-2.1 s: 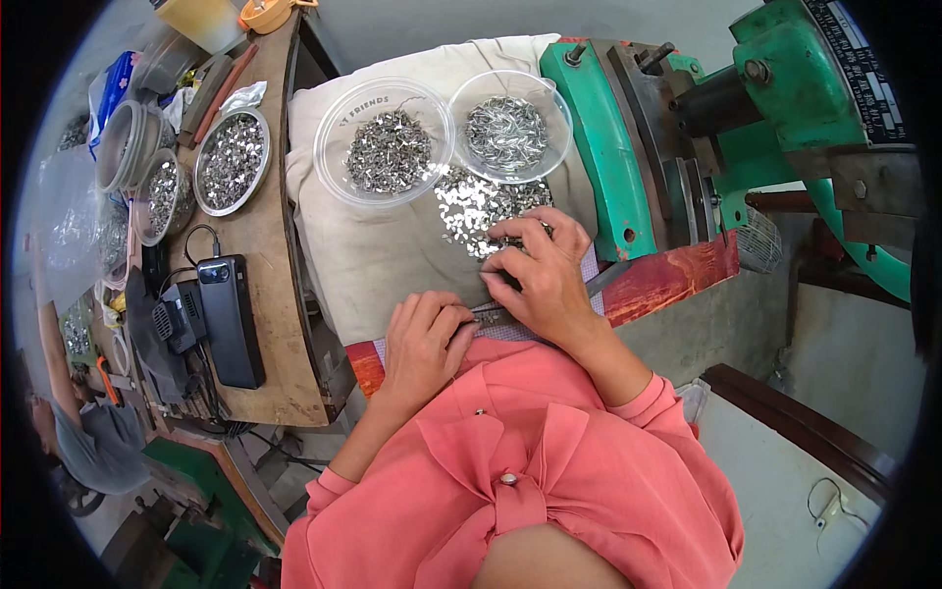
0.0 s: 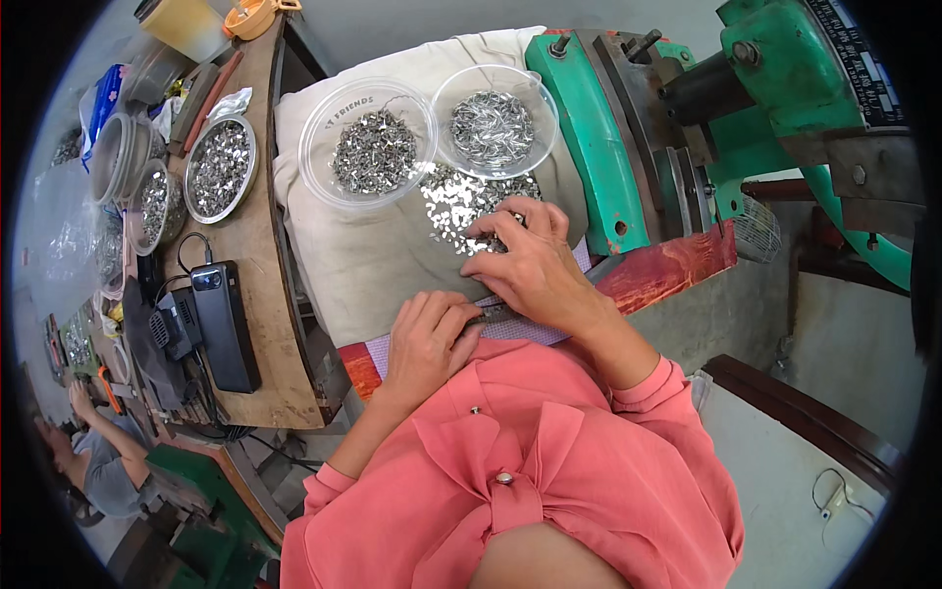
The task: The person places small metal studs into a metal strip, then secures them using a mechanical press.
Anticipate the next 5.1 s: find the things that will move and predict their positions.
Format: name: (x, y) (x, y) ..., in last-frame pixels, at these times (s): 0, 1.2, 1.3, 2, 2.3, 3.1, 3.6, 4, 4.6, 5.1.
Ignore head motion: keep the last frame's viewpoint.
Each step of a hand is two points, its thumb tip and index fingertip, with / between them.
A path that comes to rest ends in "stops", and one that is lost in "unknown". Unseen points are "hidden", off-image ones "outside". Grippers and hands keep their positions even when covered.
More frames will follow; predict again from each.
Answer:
dark slotted metal strip: (486, 315) (493, 313) (493, 313) (483, 318) (485, 315) (484, 317) (494, 314) (500, 313) (505, 312) (484, 317)
right hand: (482, 276)/(483, 271) (488, 269)/(488, 260) (492, 271)/(492, 263) (483, 271)/(485, 260) (501, 292)/(507, 284) (482, 260)/(485, 253) (517, 299)/(523, 292) (524, 316)/(525, 308) (523, 307)/(524, 298) (492, 262)/(491, 248)

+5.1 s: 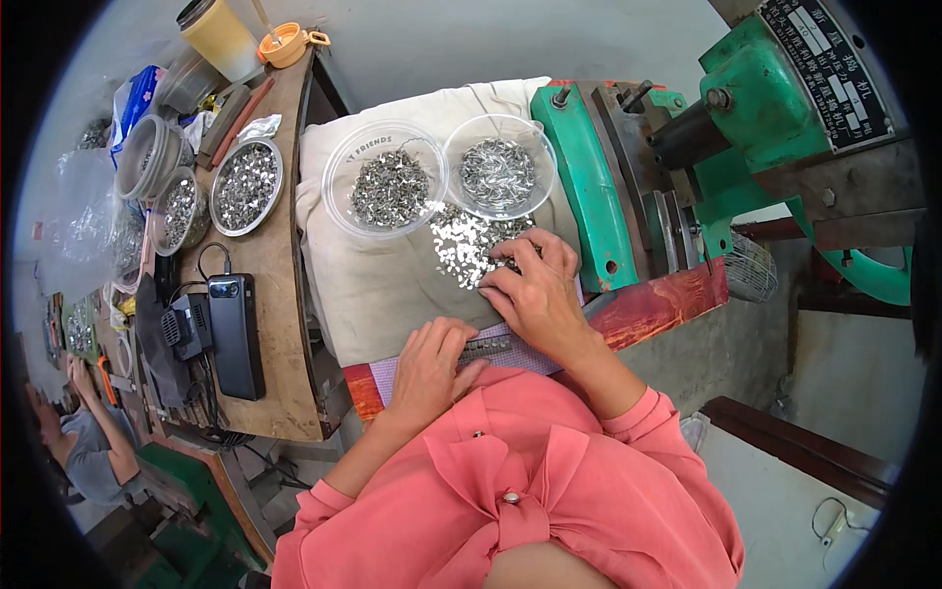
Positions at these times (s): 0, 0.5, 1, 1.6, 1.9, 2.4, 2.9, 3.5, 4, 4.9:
dark slotted metal strip: (481, 348) (496, 345) (482, 348) (461, 351) (462, 352) (490, 346) (496, 345) (482, 348) (490, 346) (460, 326)
left hand: (481, 365)/(470, 336) (496, 360)/(492, 343) (462, 318)/(456, 313) (409, 343)/(407, 335) (422, 359)/(418, 351) (481, 362)/(478, 351) (488, 360)/(484, 345) (464, 368)/(455, 346) (474, 358)/(468, 349) (419, 351)/(415, 330)
right hand: (491, 297)/(491, 283) (494, 302)/(495, 290) (488, 300)/(491, 293) (509, 349)/(511, 340) (467, 313)/(464, 302) (499, 310)/(500, 302) (511, 356)/(512, 347) (492, 306)/(494, 300) (517, 350)/(517, 345) (510, 332)/(509, 314)

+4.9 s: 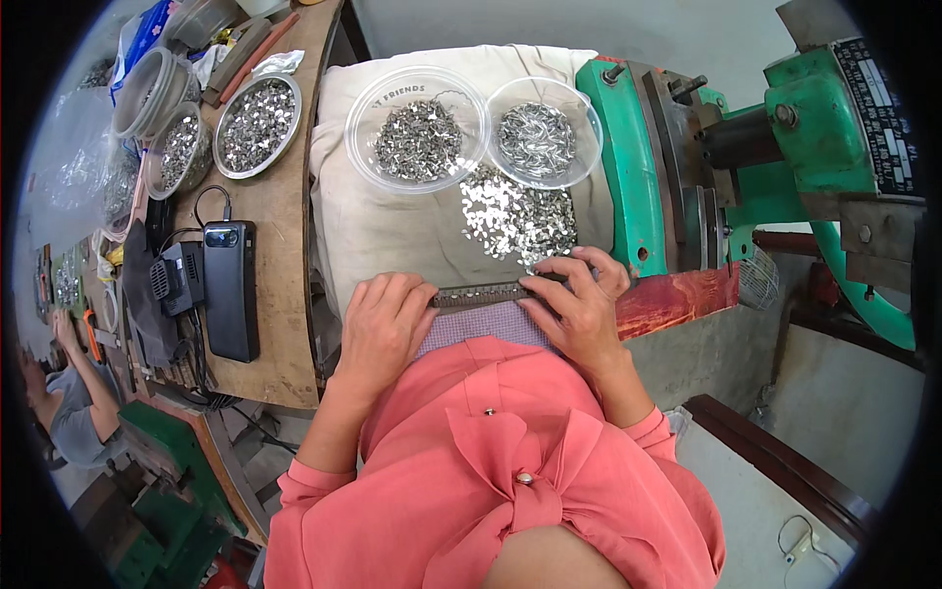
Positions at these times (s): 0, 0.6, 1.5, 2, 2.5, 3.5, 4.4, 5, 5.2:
dark slotted metal strip: (478, 294) (456, 296) (485, 293) (480, 293) (490, 295) (472, 301) stops
left hand: (431, 317)/(431, 294) (440, 317)/(431, 295) (471, 314)/(466, 294) (451, 319)/(444, 293) (466, 309)/(461, 296) (450, 321)/(453, 292) (508, 299)/(512, 274) (528, 266)/(535, 241) (521, 252)/(524, 233)
right hand: (528, 306)/(530, 287) (485, 311)/(484, 298) (538, 310)/(529, 296) (540, 311)/(530, 297) (563, 214)/(564, 196) (523, 151)/(518, 141) (524, 145)/(525, 136) (528, 158)/(523, 150) (528, 157)/(527, 148)

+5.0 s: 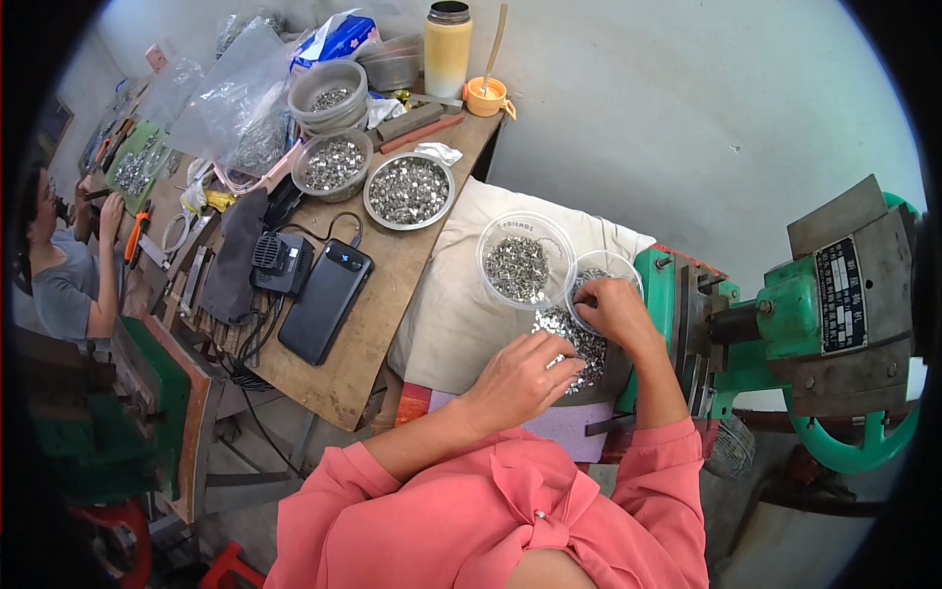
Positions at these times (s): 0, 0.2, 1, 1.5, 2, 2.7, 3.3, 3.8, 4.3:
small bunch of thin metal pins: hidden hidden (616, 289) (616, 287) (617, 274) (610, 298) (614, 304) stops
left hand: (566, 382)/(578, 365) (565, 371)/(572, 358) (609, 299)/(611, 283) (609, 285)/(608, 281) (611, 281)/(615, 274) (603, 309)/(606, 302) (606, 303)/(603, 299) (602, 307)/(604, 305) (596, 320)/(598, 299)
right hand: (583, 308)/(581, 300) (583, 306)/(584, 300) (618, 287)/(615, 286) (621, 284)/(615, 281) (621, 273)/(610, 272) (612, 297)/(606, 295) (615, 300)/(609, 304) stops

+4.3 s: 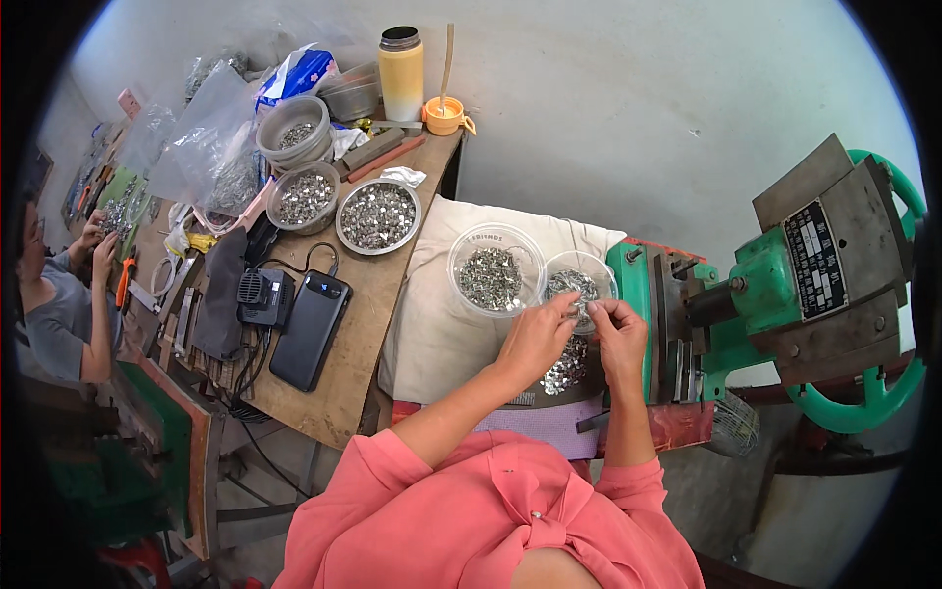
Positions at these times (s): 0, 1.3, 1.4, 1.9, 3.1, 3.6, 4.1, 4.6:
dark slotted metal strip: (518, 398) (493, 398) (495, 399) (485, 399) (464, 397) (469, 396) (484, 404) (482, 399)
left hand: (574, 320)/(573, 299) (477, 416)/(481, 394) (474, 416)/(479, 395) (459, 420)/(451, 396) (463, 419)/(453, 400) (469, 414)/(455, 400) (483, 410)/(466, 395) (476, 417)/(464, 400)
right hand: (590, 305)/(591, 307) (498, 384)/(503, 377) (498, 384)/(502, 377) (489, 385)/(494, 380) (470, 400)/(478, 392) (483, 398)/(488, 390) (516, 376)/(519, 370) (508, 381)/(510, 376)

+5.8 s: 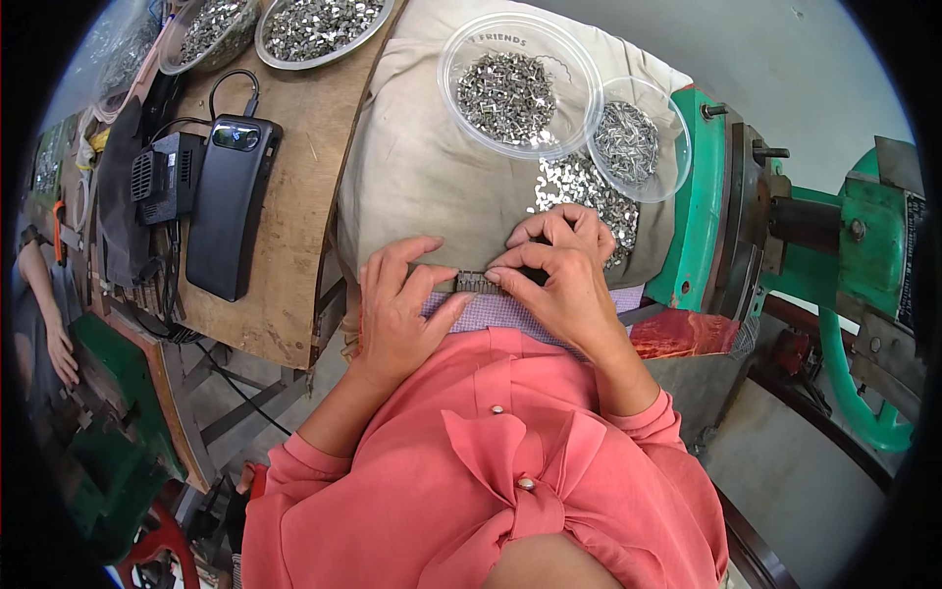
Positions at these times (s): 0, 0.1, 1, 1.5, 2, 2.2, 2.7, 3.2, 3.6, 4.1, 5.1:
dark slotted metal strip: (478, 283) (478, 283) (479, 282) (504, 285) (517, 286) (520, 284) (504, 285) (504, 285) (499, 285) (485, 283) (506, 284)
right hand: (494, 280)/(501, 270) (494, 281)/(500, 271) (497, 279)/(502, 270) (542, 253)/(538, 239) (531, 255)/(537, 244) (537, 257)/(545, 245) (525, 253)/(532, 242) (544, 251)/(551, 247) (521, 262)/(523, 258) (500, 279)/(508, 271) (549, 255)/(550, 244)

